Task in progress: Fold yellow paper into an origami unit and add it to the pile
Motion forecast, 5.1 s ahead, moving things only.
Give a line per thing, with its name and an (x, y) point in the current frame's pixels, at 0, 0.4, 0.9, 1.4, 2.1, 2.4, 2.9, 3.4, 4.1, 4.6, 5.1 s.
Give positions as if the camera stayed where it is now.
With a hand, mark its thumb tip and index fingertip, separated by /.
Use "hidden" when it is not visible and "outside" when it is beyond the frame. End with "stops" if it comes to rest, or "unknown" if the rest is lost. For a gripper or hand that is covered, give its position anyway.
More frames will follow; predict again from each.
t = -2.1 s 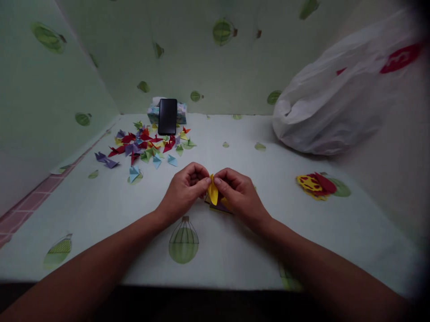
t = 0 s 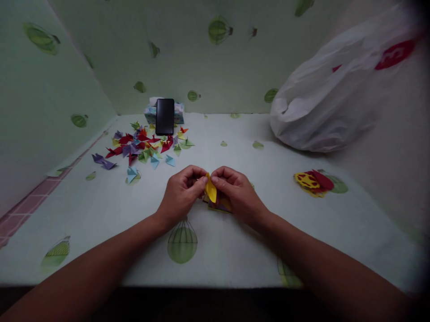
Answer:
right hand: (210, 177)/(213, 181) (206, 180)/(213, 184) (208, 181)/(216, 185) (209, 182)/(217, 185) (208, 182)/(216, 186) (208, 182)/(216, 187) (209, 182)/(215, 189) (210, 180)/(212, 188) (211, 182)/(213, 190) stops

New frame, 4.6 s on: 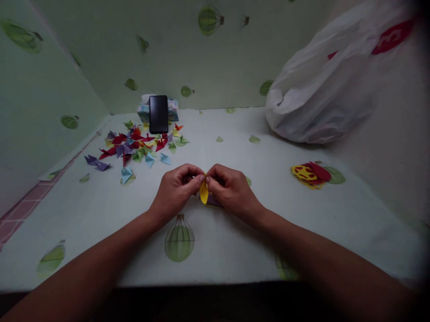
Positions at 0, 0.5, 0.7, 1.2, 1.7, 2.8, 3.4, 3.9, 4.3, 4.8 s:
yellow folded paper: (204, 191) (204, 191) (204, 192) (204, 191) (204, 186) (203, 188) (210, 178) (204, 191) (213, 175) (205, 173)
left hand: (206, 177)/(204, 178) (207, 177)/(204, 179) (205, 178)/(202, 180) (204, 177)/(202, 179) (205, 174)/(204, 175) (206, 176)/(202, 176) (202, 171)/(202, 171) (208, 180)/(202, 181) (216, 190)/(207, 176) (207, 175)/(198, 168)
right hand: (208, 179)/(210, 187) (206, 180)/(209, 188) (205, 181)/(208, 188) (205, 181)/(209, 188) (206, 179)/(209, 185) (203, 179)/(209, 184) (211, 167)/(217, 174) (211, 176)/(212, 184) (218, 163)/(223, 170) (212, 172)/(217, 179)

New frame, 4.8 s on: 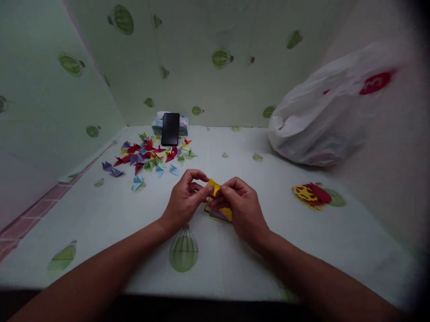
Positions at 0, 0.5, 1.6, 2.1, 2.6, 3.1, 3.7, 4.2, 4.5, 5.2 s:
yellow folded paper: (213, 187) (205, 184) (209, 201) (212, 197) (213, 193) (212, 191) (212, 199) (211, 200) (213, 201) (211, 206)
left hand: (214, 189)/(206, 181) (205, 180)/(202, 179) (206, 192)/(210, 189) (209, 184)/(210, 185) (214, 189)/(213, 188) (212, 189)/(211, 192) (210, 186)/(209, 189) (210, 187)/(209, 190) stops
right hand: (219, 186)/(223, 193) (209, 195)/(214, 199) (210, 191)/(208, 193) (211, 188)/(212, 191) (210, 188)/(215, 193) (209, 191)/(215, 197) (211, 188)/(212, 193) (210, 192)/(214, 193) (209, 194)/(214, 194) (207, 194)/(212, 197)

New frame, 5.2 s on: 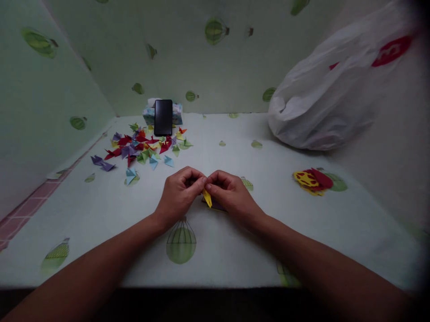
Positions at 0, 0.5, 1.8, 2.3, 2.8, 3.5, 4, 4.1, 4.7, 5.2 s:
right hand: (203, 184)/(208, 187) (205, 182)/(210, 186) (207, 179)/(211, 185) (205, 182)/(211, 186) (206, 179)/(210, 185) stops

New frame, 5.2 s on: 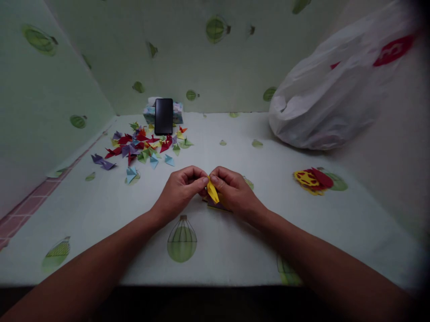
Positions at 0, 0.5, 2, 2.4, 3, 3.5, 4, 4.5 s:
left hand: (213, 179)/(210, 182) (208, 177)/(205, 179) (204, 183)/(208, 185) (204, 183)/(207, 185) (206, 180)/(205, 182) (207, 179)/(206, 181) stops
right hand: (207, 176)/(212, 187) (204, 180)/(210, 185) (206, 192)/(202, 176) (210, 190)/(206, 174) (213, 185)/(214, 190) (214, 185)/(216, 191) (213, 183)/(208, 185) (213, 182)/(205, 183)

